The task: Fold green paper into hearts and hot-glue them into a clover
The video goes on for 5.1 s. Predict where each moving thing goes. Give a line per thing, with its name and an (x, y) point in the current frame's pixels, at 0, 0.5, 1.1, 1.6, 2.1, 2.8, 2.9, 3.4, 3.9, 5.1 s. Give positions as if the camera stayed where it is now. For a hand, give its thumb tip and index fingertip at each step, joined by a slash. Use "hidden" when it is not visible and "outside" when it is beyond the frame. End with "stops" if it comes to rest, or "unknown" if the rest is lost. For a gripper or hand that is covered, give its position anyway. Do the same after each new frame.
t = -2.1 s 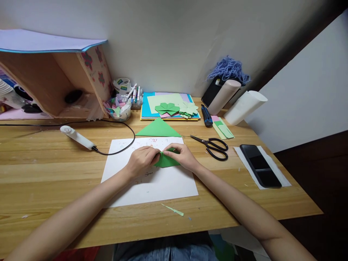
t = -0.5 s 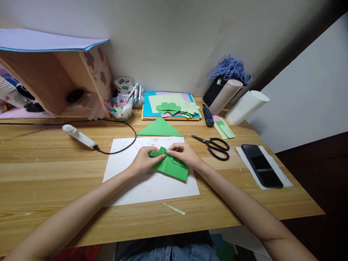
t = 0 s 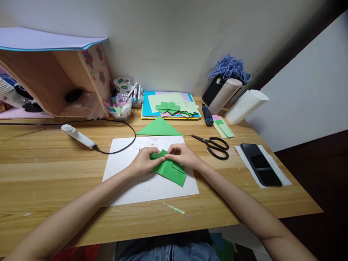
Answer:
folded green paper heart: (169, 167) (169, 168) (163, 160) (163, 166) (163, 170) (161, 166) (161, 167) (162, 168) (163, 165) (165, 157)
left hand: (164, 157)/(159, 161) (165, 156)/(160, 159) (164, 152)/(163, 150) (165, 154)/(164, 158) (166, 160)/(165, 161) (165, 157)/(164, 151) (165, 158)/(165, 151) (164, 159)/(165, 151) (164, 154)/(164, 147) (162, 147)/(160, 147)
right hand: (165, 157)/(168, 158) (165, 158)/(168, 161) (168, 151)/(171, 151) (170, 154)/(169, 156) (169, 161)/(168, 158) (168, 154)/(167, 157) (169, 154)/(168, 158) (167, 155)/(167, 159) (167, 155)/(168, 158) (168, 148)/(170, 151)

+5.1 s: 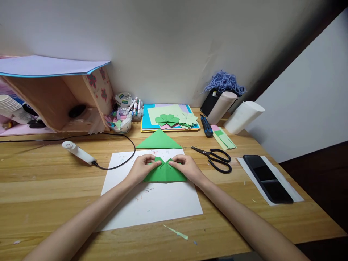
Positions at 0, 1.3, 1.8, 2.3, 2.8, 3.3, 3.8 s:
folded green paper heart: (165, 172) (166, 177) (163, 184) (163, 181) (164, 180) (164, 180) (163, 177)
left hand: (162, 162)/(160, 162) (163, 166)/(163, 169) (161, 173)/(157, 178) (161, 171)/(159, 175) (159, 169)/(159, 172) (161, 169)/(161, 172) (162, 166)/(161, 169)
right hand: (168, 162)/(170, 166) (166, 168)/(167, 170) (165, 175)/(164, 176) (165, 174)/(165, 174) (165, 171)/(165, 172) stops

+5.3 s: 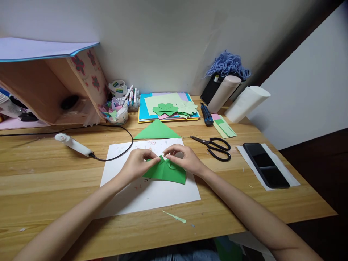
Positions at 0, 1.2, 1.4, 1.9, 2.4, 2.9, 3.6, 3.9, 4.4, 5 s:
folded green paper heart: (165, 170) (162, 165) (162, 163) (165, 174) (162, 174) (162, 169) (161, 171) (161, 172) (159, 172) (159, 176)
left hand: (160, 158)/(159, 162) (162, 157)/(157, 162) (161, 156)/(152, 164) (167, 160)/(165, 169) (159, 152)/(161, 159) (165, 158)/(163, 159) (164, 159)/(164, 153) (164, 160)/(163, 152) (164, 161)/(162, 151) (165, 164)/(163, 148)
right hand: (167, 157)/(163, 155) (167, 158)/(169, 159) (167, 157)/(168, 158) (167, 156)/(167, 156) (170, 157)/(159, 153) (170, 154)/(171, 157) (169, 156)/(170, 160) (168, 159)/(171, 162) (166, 161)/(170, 164) (164, 156)/(165, 161)

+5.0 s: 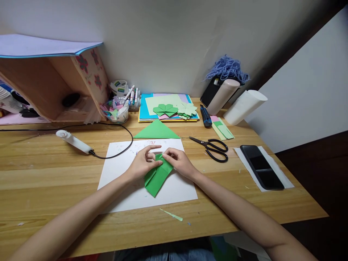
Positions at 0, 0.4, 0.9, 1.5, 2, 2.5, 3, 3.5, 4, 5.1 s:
folded green paper heart: (158, 175) (158, 175) (156, 170) (156, 150) (161, 151) (160, 154) (159, 158) (157, 160) (161, 159) (163, 167)
left hand: (163, 162)/(162, 147) (164, 163)/(163, 147) (161, 157)/(160, 146) (152, 147)/(151, 147) (162, 155)/(163, 153) (160, 151)/(161, 156) (161, 151)/(161, 158) (160, 152)/(159, 159) (161, 154)/(161, 163) (163, 159)/(164, 168)
right hand: (163, 155)/(164, 160) (164, 154)/(168, 160) (165, 155)/(174, 162) (176, 142)/(168, 152) (172, 147)/(172, 153) (171, 153)/(161, 142) (169, 157)/(158, 149) (168, 159)/(157, 152) (167, 156)/(168, 157) (165, 156)/(171, 161)

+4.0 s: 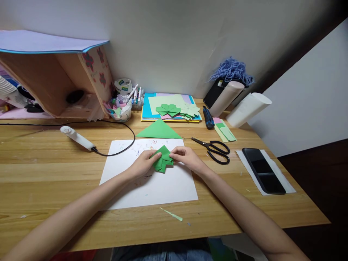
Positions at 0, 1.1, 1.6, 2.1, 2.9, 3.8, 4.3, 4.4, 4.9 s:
folded green paper heart: (163, 159) (164, 166) (163, 167) (163, 166) (163, 169) (162, 160) (161, 153) (174, 135) (188, 128)
left hand: (163, 153)/(162, 162) (165, 159)/(166, 167) (165, 159)/(163, 169) (166, 159)/(159, 169) (166, 162)/(163, 172) (162, 155)/(161, 163) (152, 145)/(161, 153) (147, 136)/(152, 136) (150, 129)/(150, 125)
right hand: (169, 155)/(170, 157) (167, 156)/(173, 160) (164, 165)/(169, 164) (164, 169)/(170, 162) (167, 154)/(173, 164) (169, 151)/(172, 160) (172, 147)/(172, 154) (185, 135)/(181, 141) (205, 125)/(202, 124)

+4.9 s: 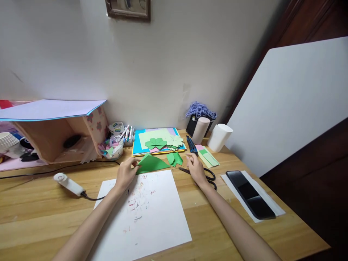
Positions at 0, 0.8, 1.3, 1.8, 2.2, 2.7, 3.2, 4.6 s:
green paper sheet with diagonal crease: (151, 165) (145, 191) (148, 191) (149, 192) (147, 189) (142, 190) (143, 192) (144, 196)
left hand: (140, 166)/(140, 162) (142, 221)/(150, 204) (140, 190)/(134, 198) (144, 198)/(142, 181) (140, 191)/(136, 193) (136, 189)/(132, 186) (135, 187)/(131, 196) (138, 189)/(130, 198)
right hand: (187, 157)/(186, 155) (166, 191)/(158, 190) (162, 188)/(168, 191) (165, 189)/(173, 188) (164, 181)/(171, 183) (161, 183)/(166, 185) (161, 185)/(164, 182) (160, 185)/(167, 190)

